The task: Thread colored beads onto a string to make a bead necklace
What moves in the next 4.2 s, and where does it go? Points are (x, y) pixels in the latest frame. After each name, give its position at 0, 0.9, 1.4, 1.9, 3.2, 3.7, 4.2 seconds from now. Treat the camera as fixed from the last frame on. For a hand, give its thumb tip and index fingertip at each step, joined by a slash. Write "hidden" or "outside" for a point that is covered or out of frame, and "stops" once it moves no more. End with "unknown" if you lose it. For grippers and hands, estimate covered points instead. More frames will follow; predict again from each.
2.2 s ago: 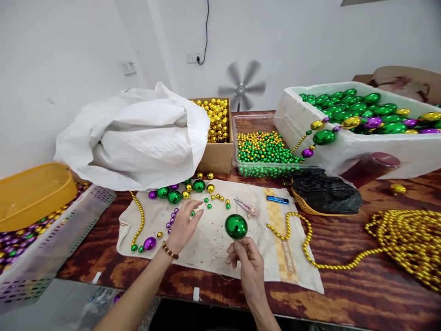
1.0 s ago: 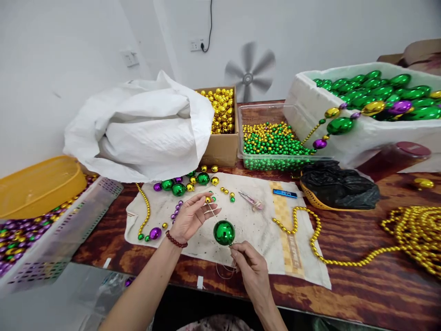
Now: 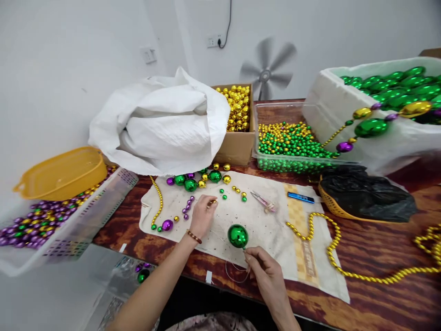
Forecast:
large green bead: (238, 236) (230, 236) (234, 237) (235, 230) hidden hidden (180, 236)
long threaded needle: (244, 249) (220, 218) (222, 220) (225, 208) (359, 224) (353, 223) (348, 222)
small gold bead: (216, 200) hidden hidden hidden (208, 205) stops
small purple bead: hidden (206, 201) (212, 204) (227, 217) hidden hidden (199, 228)
left hand: (219, 202)/(219, 201) (207, 198)/(212, 196) (213, 201)/(217, 200) (221, 201)/(227, 202) (206, 226)/(206, 227) (202, 229)/(198, 226) (206, 183)/(202, 180)
right hand: (245, 252)/(242, 257) (239, 253)/(236, 260) (245, 256)/(240, 260) (240, 245)/(238, 250) (332, 237)/(332, 243) unknown

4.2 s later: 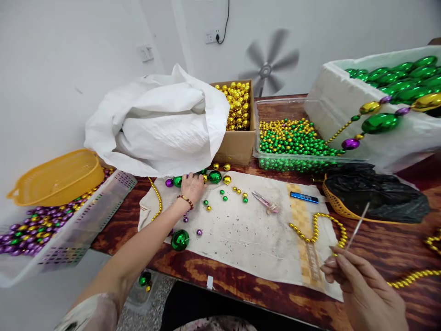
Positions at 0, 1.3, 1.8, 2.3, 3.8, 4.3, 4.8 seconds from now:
long threaded needle: (358, 226) (232, 233) (233, 234) (232, 235) (247, 211) (238, 213) (234, 217)
medium gold bead: hidden (225, 203) (226, 206) (229, 211) (248, 226) (242, 232) (240, 235)
left hand: (207, 184)/(202, 181) (227, 209)/(224, 193) (228, 212)/(225, 195) (230, 218)/(229, 201) (225, 198)/(228, 201) (231, 188)/(233, 188) (229, 190)/(233, 192)
right hand: (333, 256)/(332, 250) (240, 258)/(233, 256) (239, 256)/(232, 255) (236, 253)/(229, 252) (250, 244)/(244, 239) (248, 246)/(241, 246) (247, 250)/(240, 250)

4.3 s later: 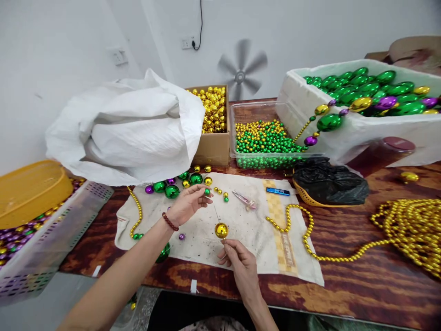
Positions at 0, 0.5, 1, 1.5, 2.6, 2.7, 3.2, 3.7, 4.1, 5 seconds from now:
long threaded needle: (216, 213) (213, 217) (214, 221) (213, 211) (208, 220) (205, 221) (202, 221) (210, 248) (209, 248) (229, 236)
medium gold bead: (221, 231) (219, 234) (219, 233) (220, 234) (215, 244) (213, 245) (210, 243) (209, 238) (207, 238) (229, 228)
small green bead: (207, 192) (203, 195) (210, 208) (217, 224) (213, 233) (210, 234) (207, 234) (207, 228) (206, 228) (228, 218)
medium purple bead: (149, 189) (149, 189) (149, 189) hidden (192, 206) (192, 203) (189, 202) (196, 211) (196, 212) (228, 206)
left hand: (207, 189)/(210, 189) (203, 191)/(209, 193) (205, 201)/(208, 201) unknown
right hand: (226, 244)/(221, 245) (225, 248)/(219, 249) (224, 247)/(219, 248) (223, 245)/(220, 245) (219, 254)/(214, 255) (217, 254)/(212, 256) (213, 253)/(209, 258) (211, 247)/(206, 252) (210, 248)/(205, 253) (227, 238)/(226, 241)

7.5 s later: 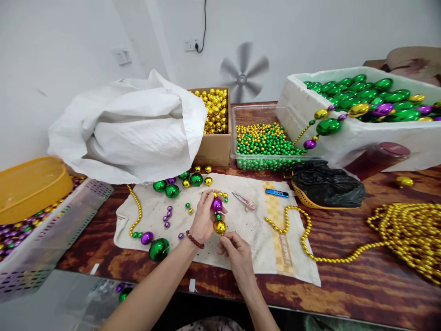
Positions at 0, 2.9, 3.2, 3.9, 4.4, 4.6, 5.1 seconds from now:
long threaded needle: (221, 235) hidden (370, 238) (223, 234) (214, 231) stops
medium gold bead: (220, 226) (182, 230) stops
small green bead: (218, 217) (190, 234) stops
medium purple bead: (217, 205) (198, 236) stops
small gold bead: (216, 195) (211, 236) stops
large green bead: (172, 190) (172, 190) (175, 192) (204, 209) (201, 201) (201, 203) (201, 205)
left hand: (217, 192)/(217, 194) (170, 184)/(162, 193) (178, 188)/(170, 189) (207, 218)/(205, 198) (203, 208)/(201, 187) (203, 210)/(201, 188) (203, 213)/(201, 189)

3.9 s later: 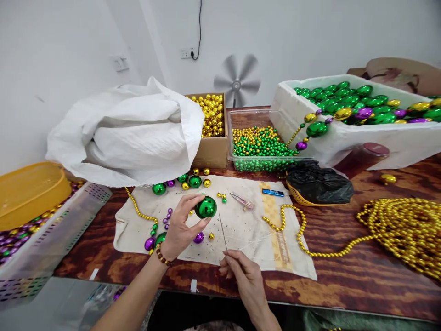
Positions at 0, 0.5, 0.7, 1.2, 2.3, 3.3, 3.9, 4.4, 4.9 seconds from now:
long threaded needle: (223, 233) (214, 230) (215, 230) (214, 231) (221, 205) (231, 210) (227, 210) (209, 219) (208, 217)
large green bead: (205, 207) (202, 199) (203, 200) (203, 202) (221, 222) (233, 224) (231, 225) (217, 236) (219, 236)
left hand: (207, 216)/(206, 197) (204, 206)/(202, 186) (204, 208)/(202, 187) (204, 210)/(202, 188) (222, 235)/(222, 209) (218, 196)/(221, 196) (173, 210)/(175, 208) (194, 194)/(195, 197) (201, 199)/(200, 200)
right hand: (229, 256)/(222, 254) (221, 252)/(214, 251) (221, 252)/(215, 252) (220, 252)/(214, 252) (223, 238)/(218, 243) (237, 236)/(235, 241) (235, 238)/(233, 243) (226, 247)/(225, 254) (228, 249)/(226, 256)

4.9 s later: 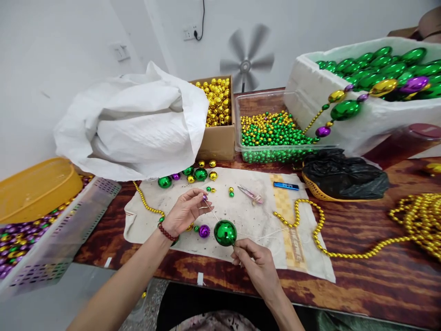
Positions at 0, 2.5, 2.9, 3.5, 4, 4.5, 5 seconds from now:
long threaded needle: (214, 212) (373, 204) (276, 209) (238, 216) (244, 196) (239, 199) (238, 202)
small purple bead: (205, 198) (234, 236) stops
medium gold bead: hidden hidden hidden (218, 194) (243, 314) hidden hidden
left hand: (205, 195)/(204, 196) (205, 188)/(203, 189) (194, 183)/(191, 176) (216, 193)/(218, 189) (240, 195)/(240, 193) (208, 303)/(206, 289) (216, 294)/(218, 286)
right hand: (235, 247)/(233, 253) (341, 226)/(340, 219) (275, 230)/(269, 226) (244, 238)/(237, 236) (238, 214)/(235, 216) (238, 216)/(235, 215) (237, 217)/(234, 216)

